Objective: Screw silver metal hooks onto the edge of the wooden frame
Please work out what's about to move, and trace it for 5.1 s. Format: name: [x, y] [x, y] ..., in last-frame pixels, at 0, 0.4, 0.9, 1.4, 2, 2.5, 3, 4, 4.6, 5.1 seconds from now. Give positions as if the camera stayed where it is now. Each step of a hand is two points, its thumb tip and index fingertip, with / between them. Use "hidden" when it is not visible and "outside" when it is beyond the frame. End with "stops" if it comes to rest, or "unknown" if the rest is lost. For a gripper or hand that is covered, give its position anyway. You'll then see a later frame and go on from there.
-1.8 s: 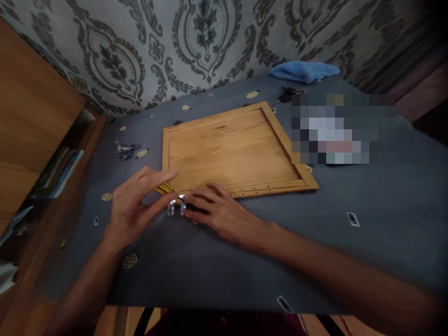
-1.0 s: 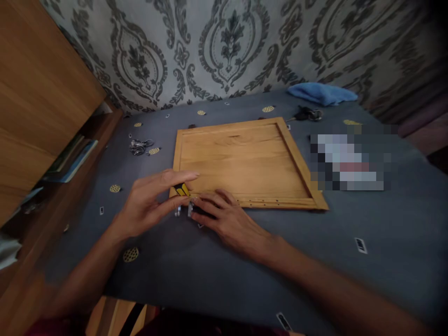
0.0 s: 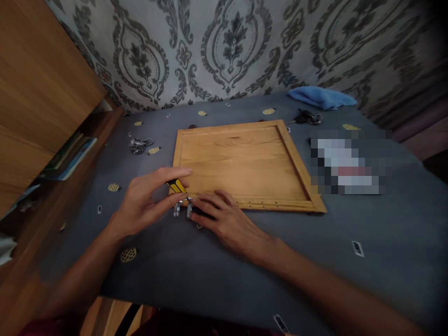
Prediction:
left hand: [184, 197]/[192, 171] [185, 202]/[194, 178] [193, 203]/[199, 181] [191, 199]/[194, 174] [186, 197]/[195, 172] [181, 190]/[187, 166] [185, 198]/[195, 173] [188, 160]/[197, 183] [204, 182]/[211, 190] [185, 151]/[188, 166]

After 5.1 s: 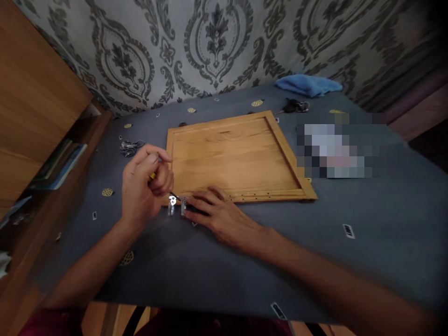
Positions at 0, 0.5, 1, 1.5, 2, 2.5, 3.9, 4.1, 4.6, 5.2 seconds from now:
yellow and black screwdriver: [162, 184] [166, 185] [170, 189] [171, 188] [172, 191] [169, 189] hidden [169, 188] stops
left hand: [166, 149]/[171, 164] [171, 155]/[177, 168] [178, 165]/[188, 172] [176, 157]/[187, 167] [184, 160]/[194, 175] [173, 150]/[177, 161] [192, 165]/[201, 182] [173, 152]/[180, 169] [172, 148]/[182, 165] [186, 162]/[192, 166]

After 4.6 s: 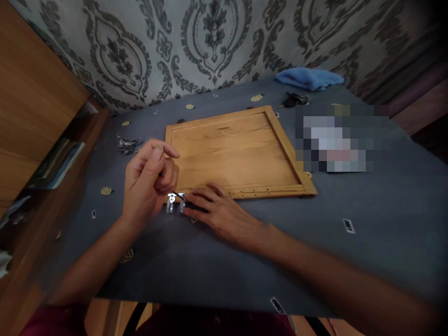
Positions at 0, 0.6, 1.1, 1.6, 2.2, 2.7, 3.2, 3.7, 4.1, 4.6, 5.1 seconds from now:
left hand: [168, 143]/[178, 161] [183, 157]/[189, 162] [184, 190]/[194, 188] [181, 181]/[182, 175] [171, 198]/[180, 186] [181, 197]/[185, 188] [184, 192]/[170, 186] [178, 190]/[163, 183] [172, 186]/[157, 179] [177, 190]/[168, 182] [172, 194]/[175, 187]

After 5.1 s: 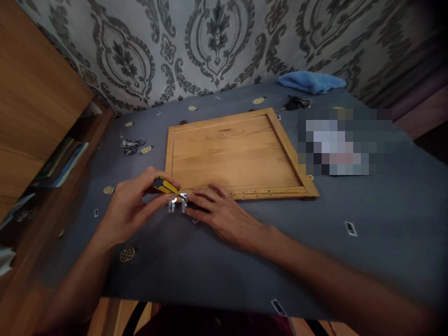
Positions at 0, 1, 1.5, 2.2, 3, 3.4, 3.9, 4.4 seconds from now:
yellow and black screwdriver: [170, 189] [169, 186] [168, 189] [162, 186] [166, 188] [159, 184] [161, 184] [163, 186]
left hand: [175, 194]/[177, 186] [179, 189]/[169, 188] [176, 192]/[169, 189] [171, 190]/[164, 186] [179, 191]/[167, 189] [171, 187]/[160, 185] [173, 186]/[161, 186] [175, 190]/[168, 187]

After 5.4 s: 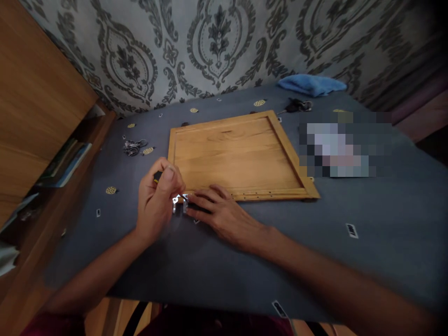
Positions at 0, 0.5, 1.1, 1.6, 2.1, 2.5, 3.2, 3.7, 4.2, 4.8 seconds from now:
yellow and black screwdriver: [165, 181] [170, 186] [172, 190] [168, 186] [170, 186] [169, 186] [166, 186] stops
left hand: [176, 163]/[172, 186] [191, 160]/[166, 195] [192, 175]/[163, 199] [182, 157]/[157, 193] [191, 163]/[164, 195] [191, 161]/[167, 194] [175, 147]/[154, 190] [176, 154]/[159, 192] [179, 160]/[163, 195] [170, 151]/[160, 189]

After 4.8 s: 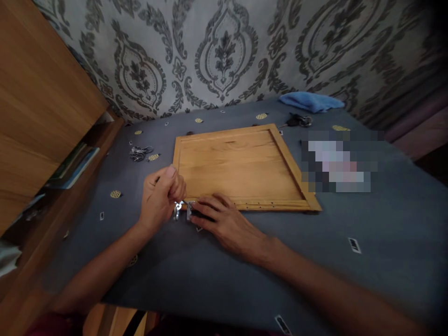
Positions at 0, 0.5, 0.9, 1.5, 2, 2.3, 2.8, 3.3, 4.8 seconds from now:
yellow and black screwdriver: [172, 191] [171, 190] [172, 191] [165, 174] [209, 175] [204, 180] stops
left hand: [181, 161]/[167, 196] [179, 161]/[165, 195] [180, 162]/[168, 195] [163, 138]/[161, 171] [216, 174]/[217, 174] [180, 165]/[184, 167] [138, 161]/[135, 156] [140, 163]/[136, 158] unknown
right hand: [203, 225]/[188, 220] [204, 225]/[188, 220] [202, 225]/[187, 220] [205, 224]/[188, 219] [207, 221]/[189, 219] [214, 207]/[199, 207] [217, 199]/[199, 196] stops

